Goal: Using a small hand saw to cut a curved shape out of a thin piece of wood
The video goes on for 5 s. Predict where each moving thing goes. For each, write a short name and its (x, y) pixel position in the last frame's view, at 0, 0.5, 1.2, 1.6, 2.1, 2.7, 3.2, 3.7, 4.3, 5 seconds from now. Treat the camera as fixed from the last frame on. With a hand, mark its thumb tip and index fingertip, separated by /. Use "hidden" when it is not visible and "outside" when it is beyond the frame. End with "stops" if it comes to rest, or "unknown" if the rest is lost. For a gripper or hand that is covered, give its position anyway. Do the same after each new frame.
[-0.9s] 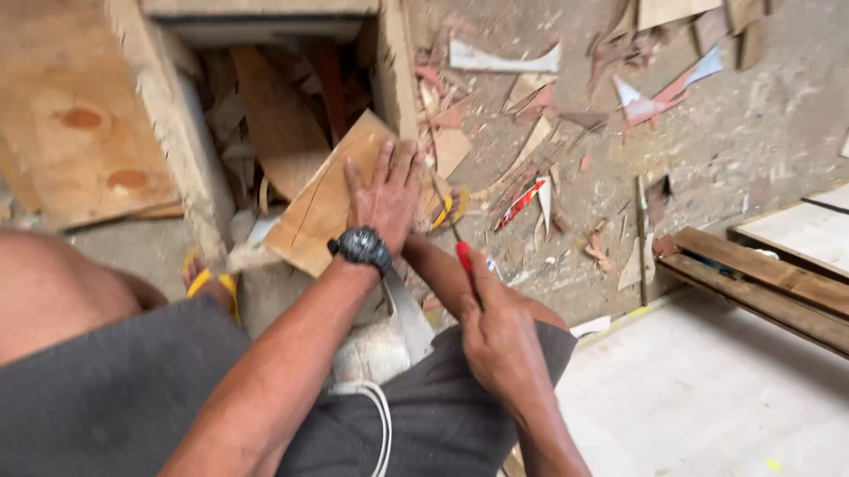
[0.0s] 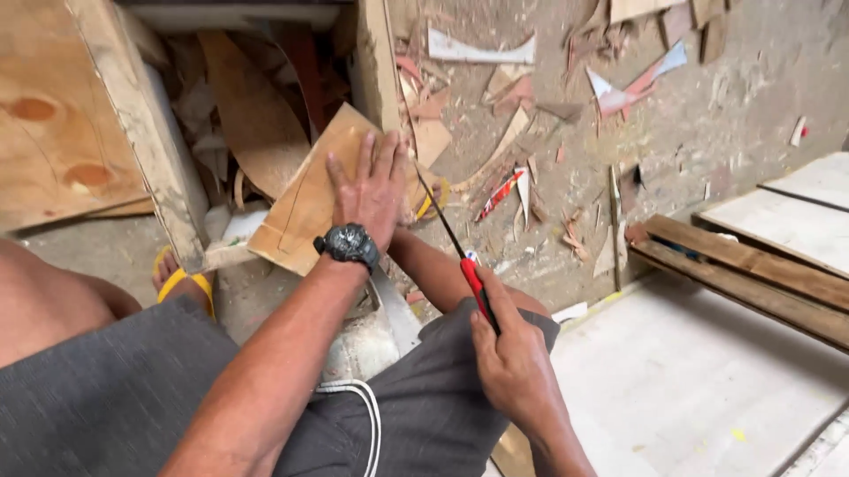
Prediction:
small hand saw with red handle: (463, 257) (470, 272) (454, 246) (458, 224) (459, 256) (446, 236) (437, 243) (440, 242) (444, 241) (425, 172)
left hand: (366, 188)/(402, 141) (372, 199)/(399, 143) (390, 211)/(397, 151) (394, 211)/(402, 151) (404, 223)/(400, 144) (384, 181)/(400, 143) (401, 163)/(390, 124) (400, 165)/(391, 127) (394, 167)/(384, 131) (395, 169)/(389, 132)
right hand: (477, 315)/(479, 263) (481, 338)/(482, 281) (468, 307)/(466, 256) (472, 269)/(467, 223) (474, 320)/(477, 267) (441, 298)/(449, 246) (437, 299)/(448, 252) unknown

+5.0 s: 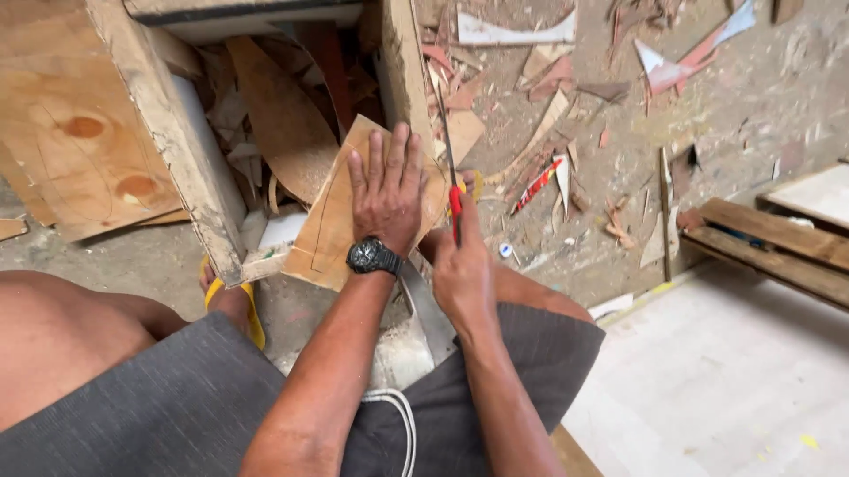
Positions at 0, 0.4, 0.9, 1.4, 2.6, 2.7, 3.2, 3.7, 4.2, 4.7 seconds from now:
small hand saw with red handle: (454, 186) (449, 168) (463, 229) (445, 188) (451, 187) (452, 185) (452, 202) (470, 215) (464, 238) (456, 240)
right hand: (446, 241)/(462, 200) (446, 222)/(465, 174) (458, 290)/(481, 246) (445, 226)/(458, 185) (445, 242)/(459, 201) (442, 232)/(457, 190) (447, 245)/(463, 203) (461, 263)/(481, 218) (456, 299)/(482, 254) (450, 297)/(470, 250)

